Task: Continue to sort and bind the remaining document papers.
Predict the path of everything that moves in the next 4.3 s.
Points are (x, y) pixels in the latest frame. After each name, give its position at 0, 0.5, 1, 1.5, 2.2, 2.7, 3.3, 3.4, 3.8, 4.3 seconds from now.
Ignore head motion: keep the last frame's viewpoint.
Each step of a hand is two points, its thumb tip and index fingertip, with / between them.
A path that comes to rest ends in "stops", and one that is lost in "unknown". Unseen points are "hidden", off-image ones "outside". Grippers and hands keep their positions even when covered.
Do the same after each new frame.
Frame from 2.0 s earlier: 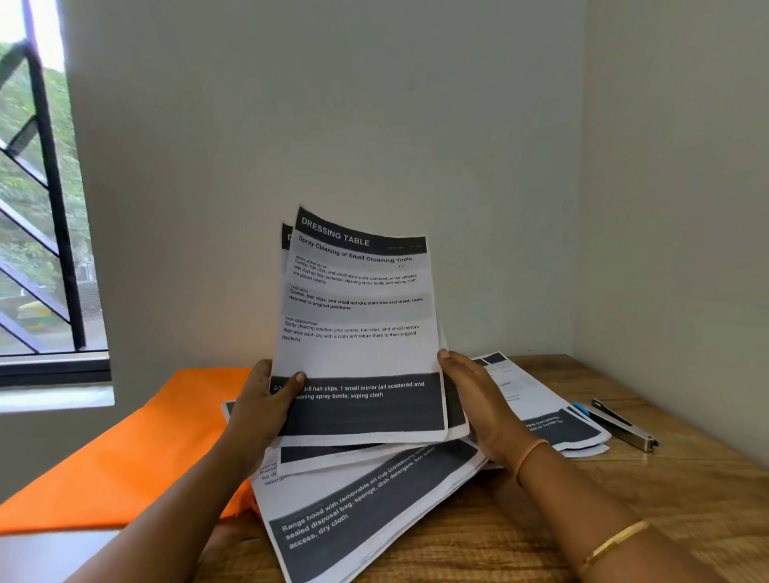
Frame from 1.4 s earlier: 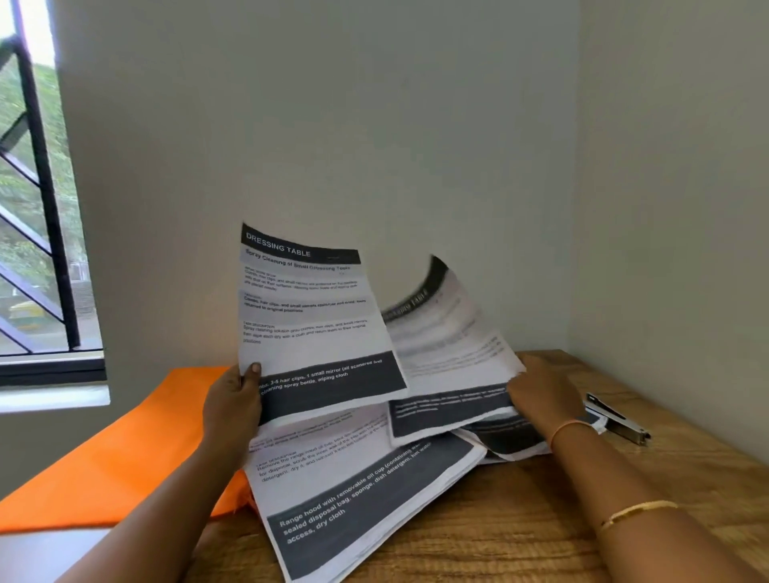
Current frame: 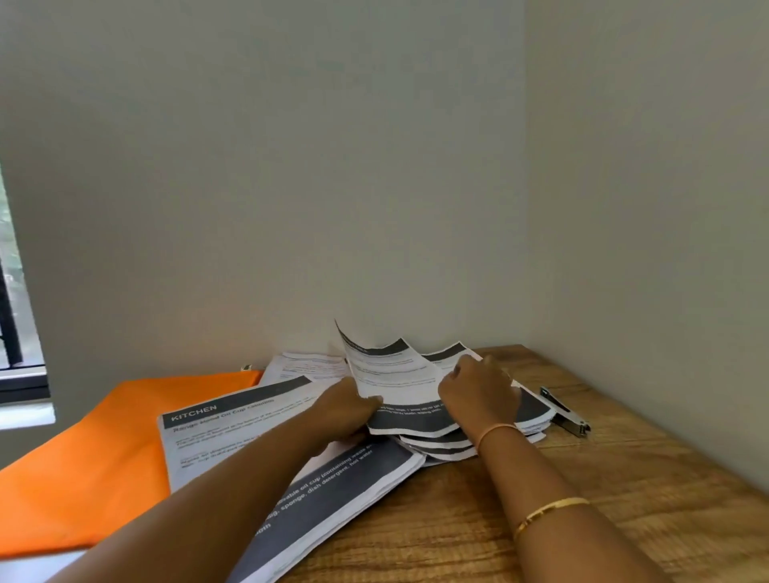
printed papers headed Dressing Table: (402, 385) (408, 384) (405, 386) (403, 386) (389, 342) (240, 392) (241, 413) (248, 402) (307, 306) (345, 289)
paper stack headed Kitchen: (282, 463) (280, 470) (255, 446) (258, 437) (258, 437) (258, 437) (249, 511) (252, 515) hidden hidden
loose pile of printed sheets: (519, 406) (519, 406) (519, 406) (519, 406) (456, 360) (238, 418) (226, 433) (237, 424) hidden hidden
left hand: (381, 393)/(381, 383) (382, 426)/(355, 400) (298, 496)/(341, 431) (371, 415)/(346, 399) (363, 372)/(366, 367) (177, 427)/(171, 430) (173, 451)/(169, 451) (182, 435)/(179, 437) (238, 370)/(230, 339) (288, 356)/(272, 324)
right hand: (454, 372)/(460, 369) (430, 414)/(444, 395) (427, 411)/(443, 398) (429, 410)/(444, 395) (428, 367)/(442, 361) (340, 414)/(335, 384) (317, 404)/(326, 393) (329, 396)/(340, 388) (376, 359)/(358, 369) (426, 315)/(433, 299)

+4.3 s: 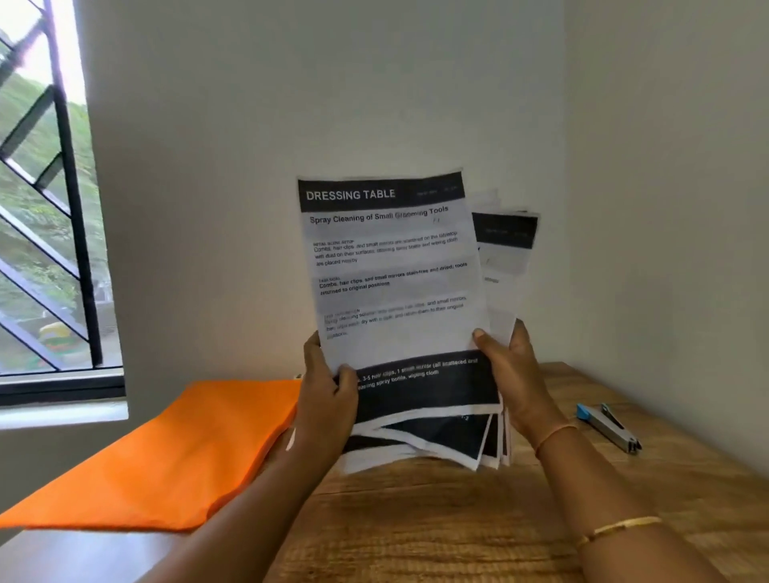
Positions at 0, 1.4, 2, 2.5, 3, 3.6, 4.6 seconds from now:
printed papers headed Dressing Table: (400, 303) (398, 342) (403, 339) (411, 384) (409, 373) (412, 407) (398, 448)
left hand: (349, 363)/(336, 334) (338, 366)/(326, 347) (343, 372)/(329, 343) (347, 396)/(336, 368) (344, 385)/(328, 358) (356, 427)/(349, 406) (382, 439)/(389, 431)
right hand: (476, 328)/(482, 314) (464, 347)/(461, 335) (463, 347)/(468, 332) (462, 355)/(461, 342) (464, 349)/(469, 348) (478, 395)/(463, 391) (451, 408)/(455, 413)

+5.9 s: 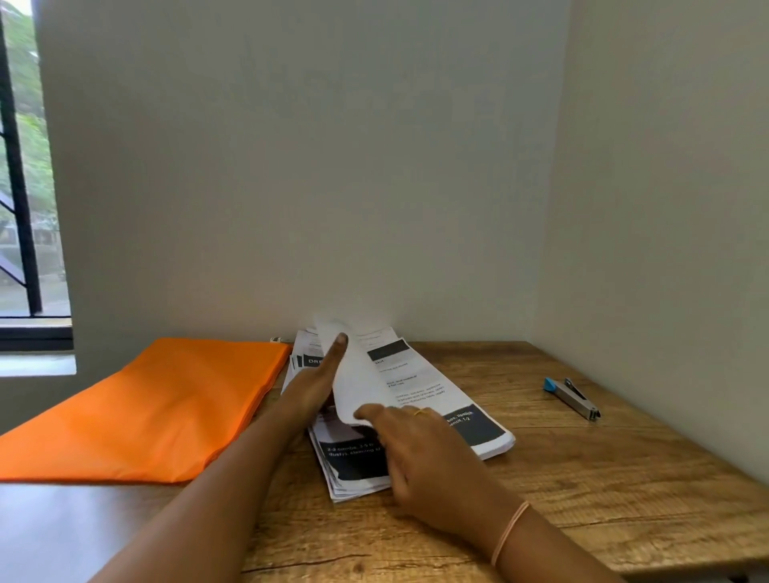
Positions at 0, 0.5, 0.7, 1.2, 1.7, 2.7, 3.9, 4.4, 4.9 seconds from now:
left hand: (349, 341)/(356, 374) (346, 387)/(342, 379) (347, 391)/(319, 357) (350, 368)/(356, 385) (348, 384)/(334, 378) (353, 360)/(338, 379) (328, 384)/(350, 371) (338, 383)/(343, 384) (329, 378)/(346, 367)
right hand: (371, 440)/(347, 396) (434, 441)/(442, 427) (433, 450)/(435, 435) (394, 399)/(397, 359) (419, 377)/(419, 404) (360, 459)/(331, 443) (405, 433)/(367, 430) (433, 440)/(427, 415) (414, 435)/(381, 381)

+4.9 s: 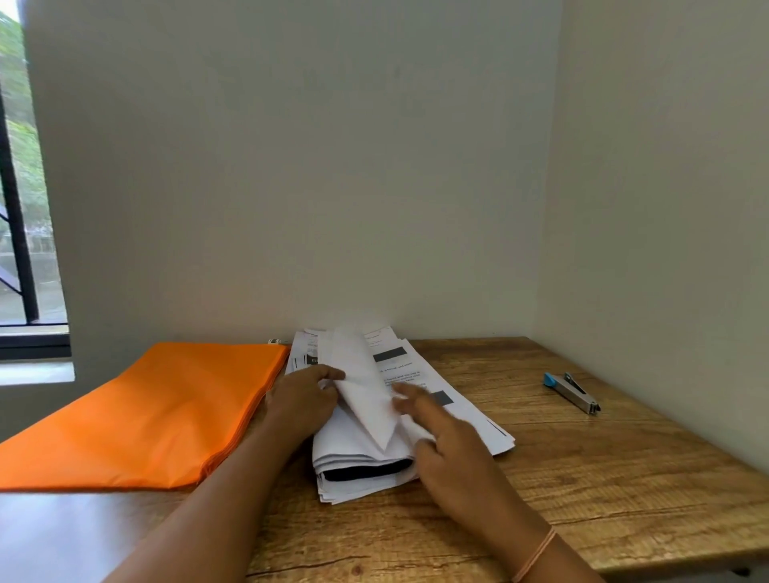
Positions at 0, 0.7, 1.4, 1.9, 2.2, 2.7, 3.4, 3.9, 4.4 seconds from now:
left hand: (327, 379)/(344, 367) (329, 372)/(341, 381) (359, 406)/(336, 396) (360, 405)/(336, 395) (359, 407)/(337, 394) (360, 408)/(336, 397) (349, 362)/(339, 394) (359, 395)/(329, 381) (357, 396)/(331, 388)
right hand: (413, 434)/(378, 381) (432, 452)/(434, 408) (422, 445)/(423, 429) (421, 450)/(423, 419) (427, 454)/(408, 422) (429, 407)/(417, 368) (337, 452)/(318, 444) (429, 437)/(428, 428) (425, 449)/(427, 430)

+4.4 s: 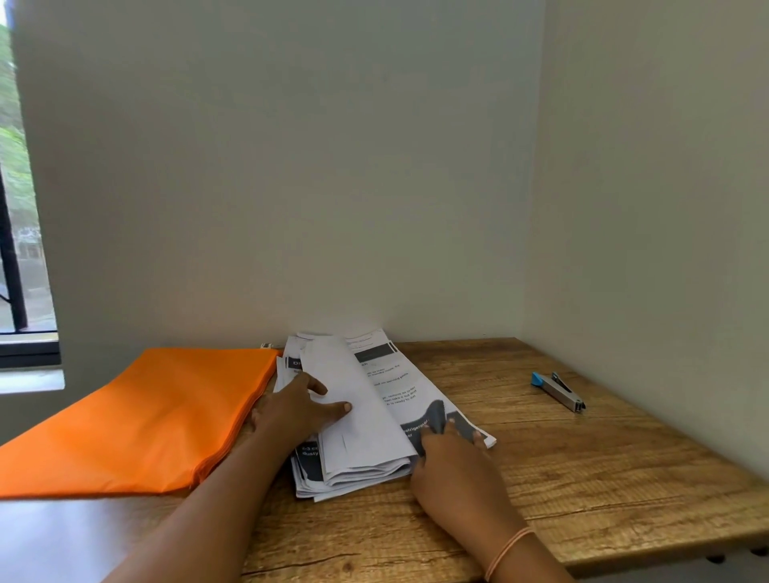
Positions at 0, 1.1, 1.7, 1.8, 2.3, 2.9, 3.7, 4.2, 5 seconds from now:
left hand: (348, 399)/(323, 391) (351, 398)/(342, 395) (343, 398)/(340, 360) (334, 393)/(348, 382) (332, 377)/(342, 386) (331, 360)/(341, 396) (339, 397)/(315, 368) (336, 385)/(333, 386) (337, 398)/(321, 378)
right hand: (415, 449)/(417, 431) (417, 450)/(422, 440) (377, 458)/(342, 451) (397, 432)/(366, 436) (418, 449)/(430, 423) (379, 444)/(350, 395) (420, 449)/(428, 420) (400, 433)/(386, 379) (428, 450)/(434, 422)

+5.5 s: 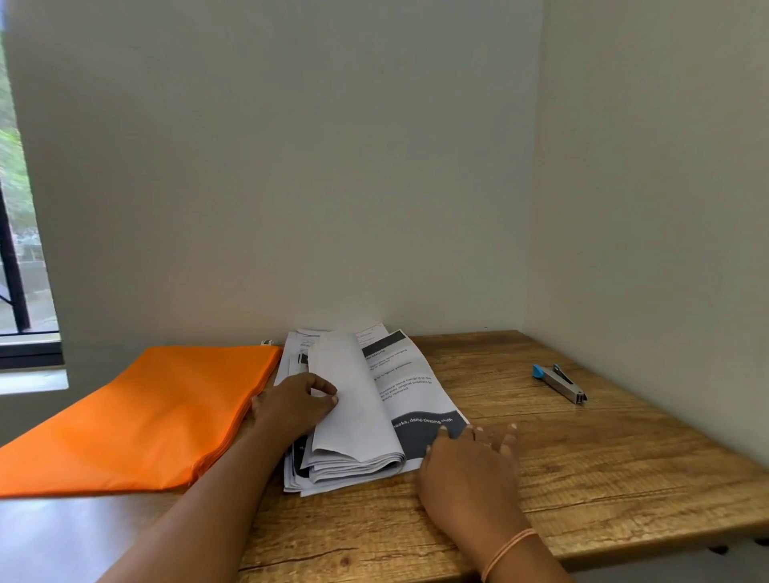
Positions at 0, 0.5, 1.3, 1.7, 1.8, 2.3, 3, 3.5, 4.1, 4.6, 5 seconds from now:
printed papers headed Dressing Table: (368, 409) (367, 408) (367, 407) (369, 409) (368, 409) (360, 410) (346, 416) (371, 412) (374, 339) (382, 290) (381, 307)
left hand: (335, 389)/(331, 389) (337, 390)/(334, 388) (336, 390)/(334, 389) (336, 387)/(334, 388) (336, 387)/(334, 387) (338, 387)/(335, 388) (343, 375)/(303, 347) (390, 366)/(405, 400) (322, 354)/(284, 342) (315, 325)/(295, 299) (323, 328)/(295, 300)
right hand: (426, 447)/(445, 414) (424, 449)/(425, 407) (425, 448)/(434, 401) (435, 452)/(435, 419) (433, 453)/(433, 422) (415, 434)/(424, 388) (382, 385)/(357, 382) (423, 336)/(398, 370) (430, 355)/(421, 329) (453, 322)/(456, 289) (452, 325)/(453, 300)

